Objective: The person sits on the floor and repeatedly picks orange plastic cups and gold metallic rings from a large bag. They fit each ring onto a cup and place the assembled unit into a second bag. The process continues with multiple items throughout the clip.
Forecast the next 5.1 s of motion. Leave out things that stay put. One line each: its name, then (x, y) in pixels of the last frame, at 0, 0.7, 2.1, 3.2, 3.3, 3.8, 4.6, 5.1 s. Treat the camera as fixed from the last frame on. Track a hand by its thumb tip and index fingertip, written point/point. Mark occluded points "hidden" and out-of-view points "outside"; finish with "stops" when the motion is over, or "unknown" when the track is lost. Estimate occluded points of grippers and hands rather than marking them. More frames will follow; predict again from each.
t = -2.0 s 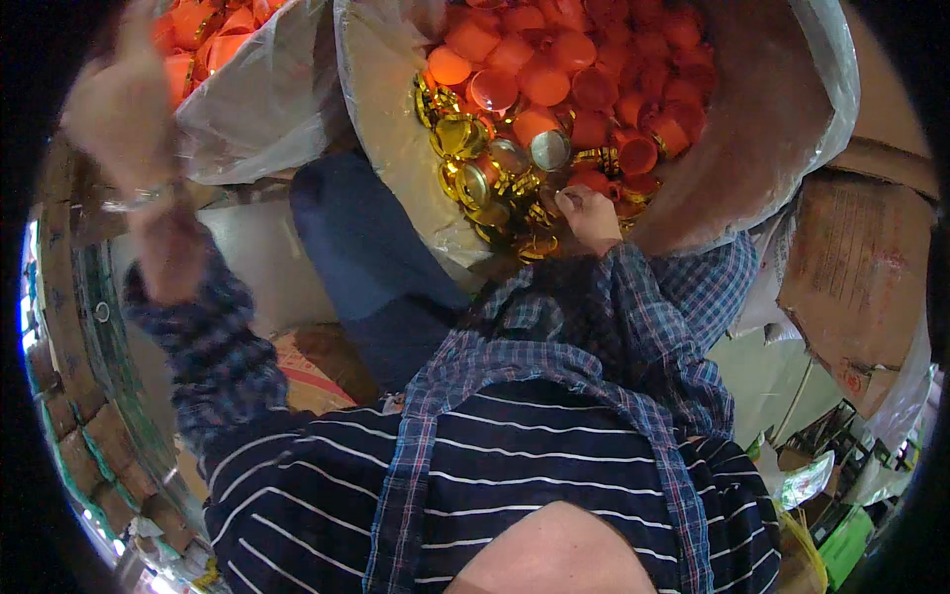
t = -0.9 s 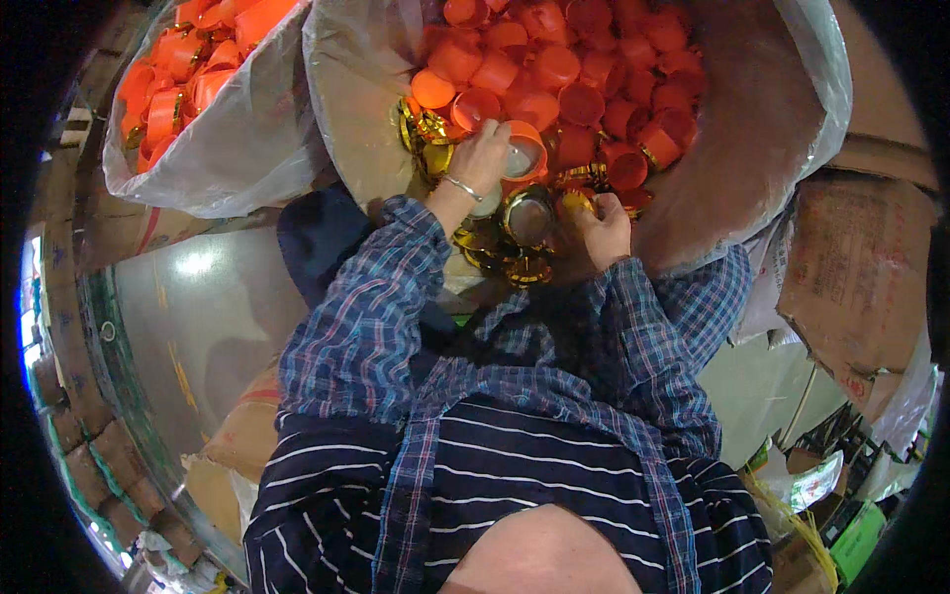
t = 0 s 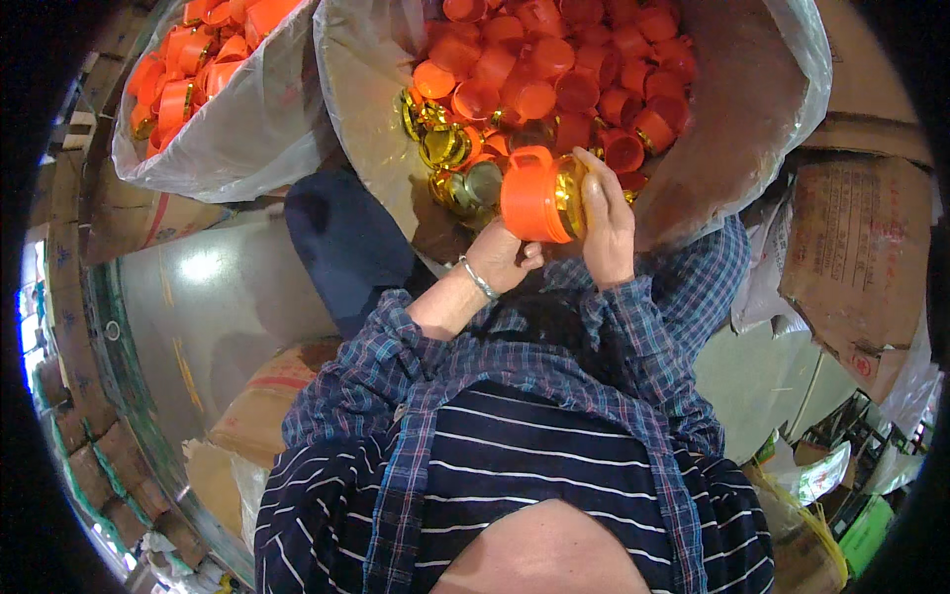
orange plastic cup: (531, 198) (572, 189) (528, 217) (534, 235) (537, 238) (532, 233) (514, 221) (520, 209)
gold metallic ring lid: (570, 198) (613, 186) (557, 247) (554, 270) (558, 274) (556, 259) (554, 223) (562, 205)
left hand: (537, 209)/(541, 216) (490, 183)/(493, 182) (533, 223)/(540, 196) (563, 282)/(525, 213) (565, 286)/(529, 215) (563, 283)/(521, 208) (516, 216)/(529, 201) (552, 255)/(538, 221)
right hand: (579, 185)/(579, 156) (582, 183)/(612, 158) (569, 180)/(552, 180) (573, 179)/(543, 192) (577, 180)/(546, 197) (576, 178)/(544, 186) (586, 180)/(550, 175) (576, 174)/(540, 175)

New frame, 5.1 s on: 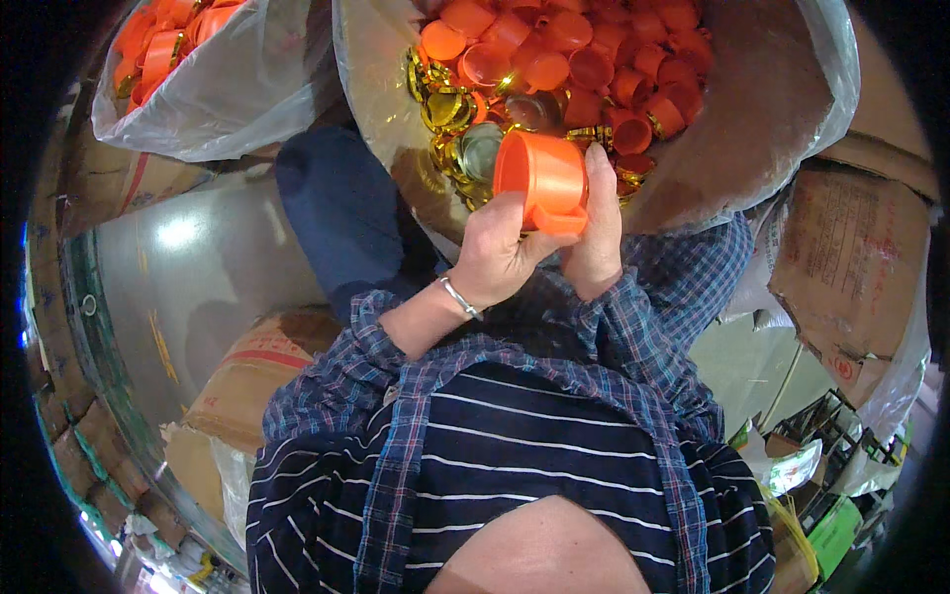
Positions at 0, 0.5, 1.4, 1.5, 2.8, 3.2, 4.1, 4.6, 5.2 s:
orange plastic cup: (540, 181) (528, 169) (498, 187) (506, 180) (461, 215) (345, 165) (112, 98) stops
gold metallic ring lid: (585, 181) (559, 164) (530, 189) (540, 180) (493, 222) hidden hidden hidden hidden
orange plastic cup: hidden hidden hidden hidden (583, 166) (583, 166) (536, 153) (506, 169) (513, 213)
gold metallic ring lid: hidden hidden hidden hidden hidden hidden hidden (562, 169) (559, 206)
left hand: (576, 233)/(560, 196) (500, 122)/(523, 121) (473, 158)/(510, 153) (470, 154)/(506, 148) (444, 166)/(480, 176) unknown
right hand: (601, 151)/(560, 148) (585, 149)/(560, 135) (520, 189)/(534, 147) (526, 174)/(541, 139) (466, 241)/(494, 180) (584, 152)/(592, 139) (571, 147)/(565, 141) (558, 166)/(565, 161) (536, 230)/(551, 154)

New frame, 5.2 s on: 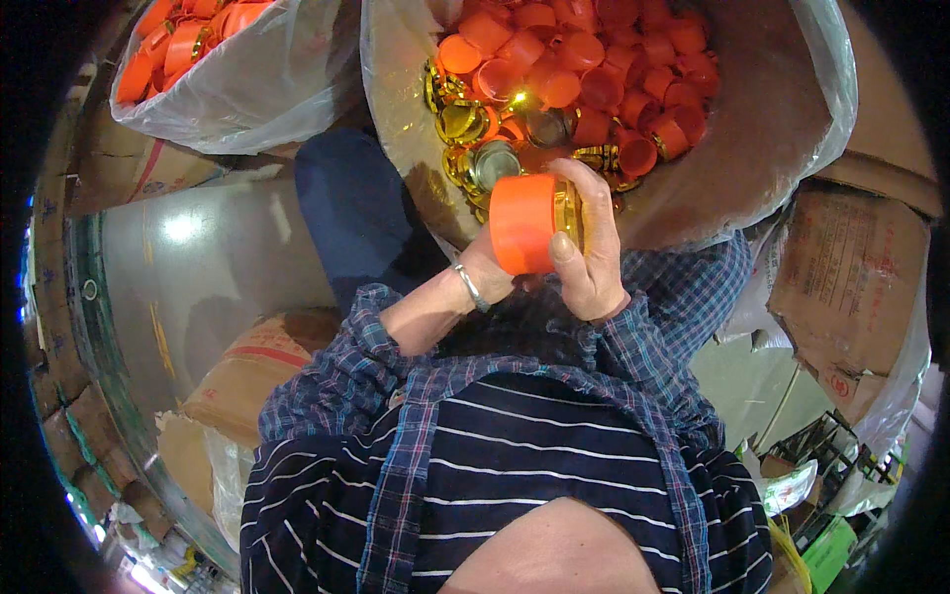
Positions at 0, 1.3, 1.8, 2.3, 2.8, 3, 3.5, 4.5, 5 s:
orange plastic cup: (522, 224) (529, 232) (553, 204) (545, 206) (553, 180) (549, 179) (541, 175) (497, 231) (473, 242)
gold metallic ring lid: (567, 218) (563, 234) (575, 230) (572, 225) (577, 191) (579, 179) (571, 177) (520, 247) (501, 251)
left hand: (564, 235)/(573, 206) (542, 178)/(561, 185) (584, 249)/(552, 186) (558, 195)/(559, 184) (564, 167)/(566, 161) (531, 135)/(557, 149) (521, 127)/(554, 140) (489, 191)/(525, 201) (464, 205)/(503, 208)
right hand: (546, 239)/(562, 168) (583, 174)/(552, 181) (605, 169)/(571, 175) (588, 178)/(577, 165) (597, 161)/(571, 148) (567, 170)/(580, 145) (557, 169)/(579, 139) (497, 255)/(512, 211) (486, 259)/(507, 207)

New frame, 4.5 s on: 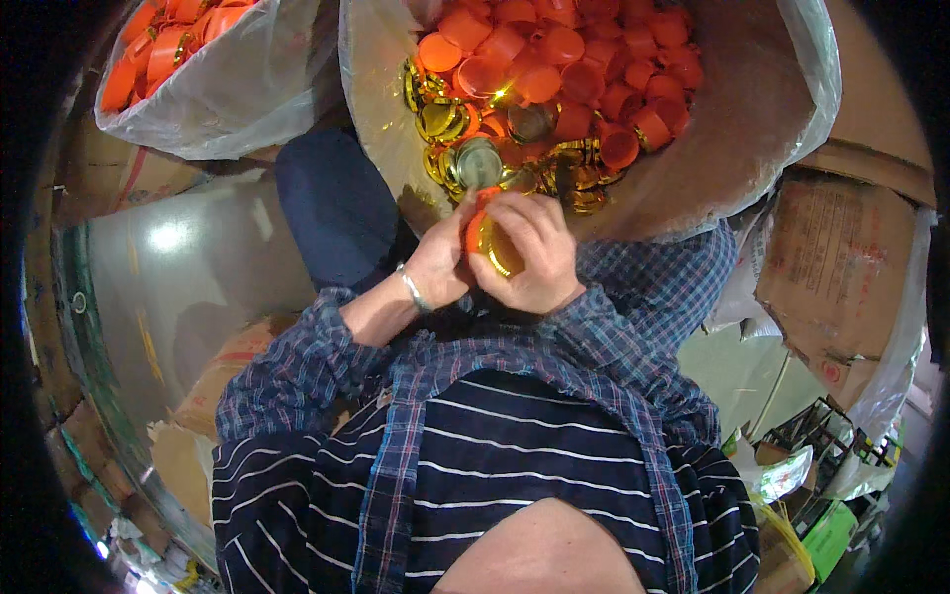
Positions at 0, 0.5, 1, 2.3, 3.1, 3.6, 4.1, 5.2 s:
orange plastic cup: (479, 227) (455, 239) hidden (144, 16) stops
orange plastic cup: hidden hidden hidden (545, 163) (538, 185) (546, 199) (574, 218) (516, 193)
gold metallic ring lid: hidden hidden hidden (575, 170) (568, 201) (571, 228) (615, 239) (549, 194)
left hand: (469, 187)/(506, 196) (445, 203)/(484, 204) unknown
right hand: (479, 251)/(493, 206) (468, 256)/(488, 202) (549, 169)/(563, 175) (590, 160)/(590, 131) (547, 191)/(570, 143) (614, 167)/(566, 158) (621, 165)/(573, 165) (532, 178)/(549, 163)

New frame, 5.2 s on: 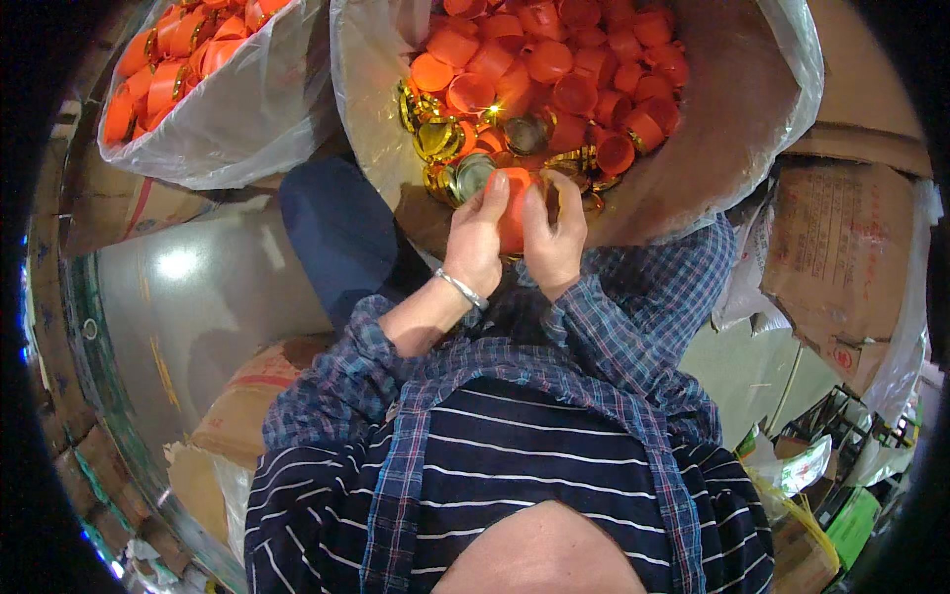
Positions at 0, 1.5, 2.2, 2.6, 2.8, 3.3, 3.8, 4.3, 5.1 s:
left hand: (495, 180)/(513, 180) (555, 41)/(545, 8) (525, 61)/(514, 54) (498, 117)/(479, 118) (525, 35)/(528, 22) (498, 7)/outside (519, 122)/(506, 121) outside (510, 109)/(493, 103)
right hand: (526, 191)/(543, 174) (612, 35)/(625, 31) (585, 129)/(595, 120) (570, 95)/(566, 107) (598, 43)/(604, 47) (563, 71)/(576, 68) (532, 146)/(534, 147) (631, 30)/(644, 36) (557, 119)/(563, 119)

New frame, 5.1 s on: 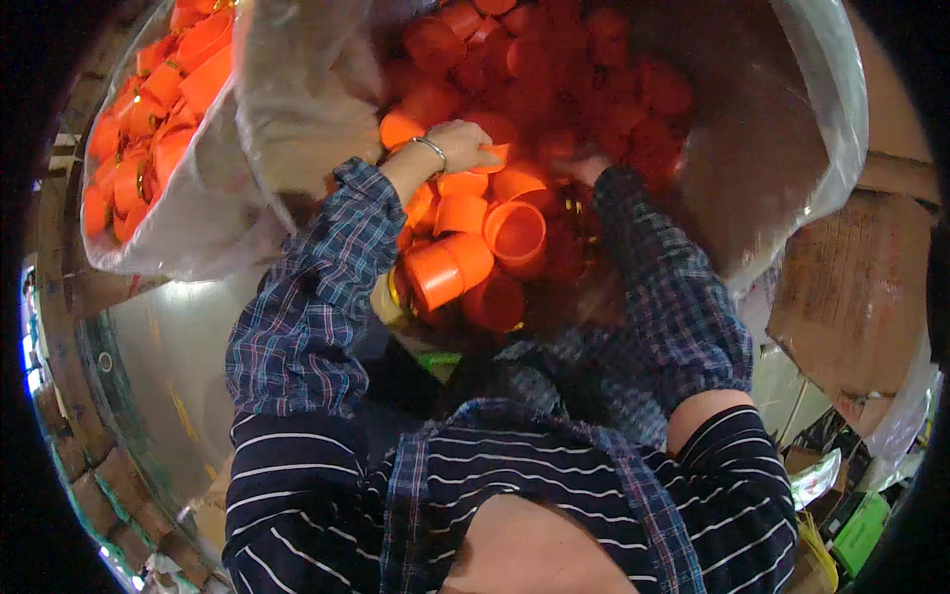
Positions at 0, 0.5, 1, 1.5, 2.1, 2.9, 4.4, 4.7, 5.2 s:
orange plastic cup: (488, 153) (421, 195) (458, 291) (478, 334) (479, 332) (503, 321) (497, 294) (484, 314) (446, 316)
gold metallic ring lid: hidden hidden hidden (527, 326) (524, 328) (530, 347) hidden (512, 302) (477, 324)
left hand: (494, 161)/(477, 151) (422, 219)/(422, 217) (416, 275)/(441, 255) (448, 294)/(480, 267) (489, 319)/(491, 288) (529, 370)/(486, 294) (491, 280)/(497, 269) (465, 258)/(499, 259) (420, 279)/(450, 268)
right hand: (548, 159)/(556, 155) (594, 237)/(598, 222) (582, 282)/(596, 239) (495, 368)/(525, 281) (508, 334)/(528, 269) (543, 296)/(519, 268) (526, 274)/(521, 244) (489, 304)/(502, 262) (452, 339)/(472, 286)

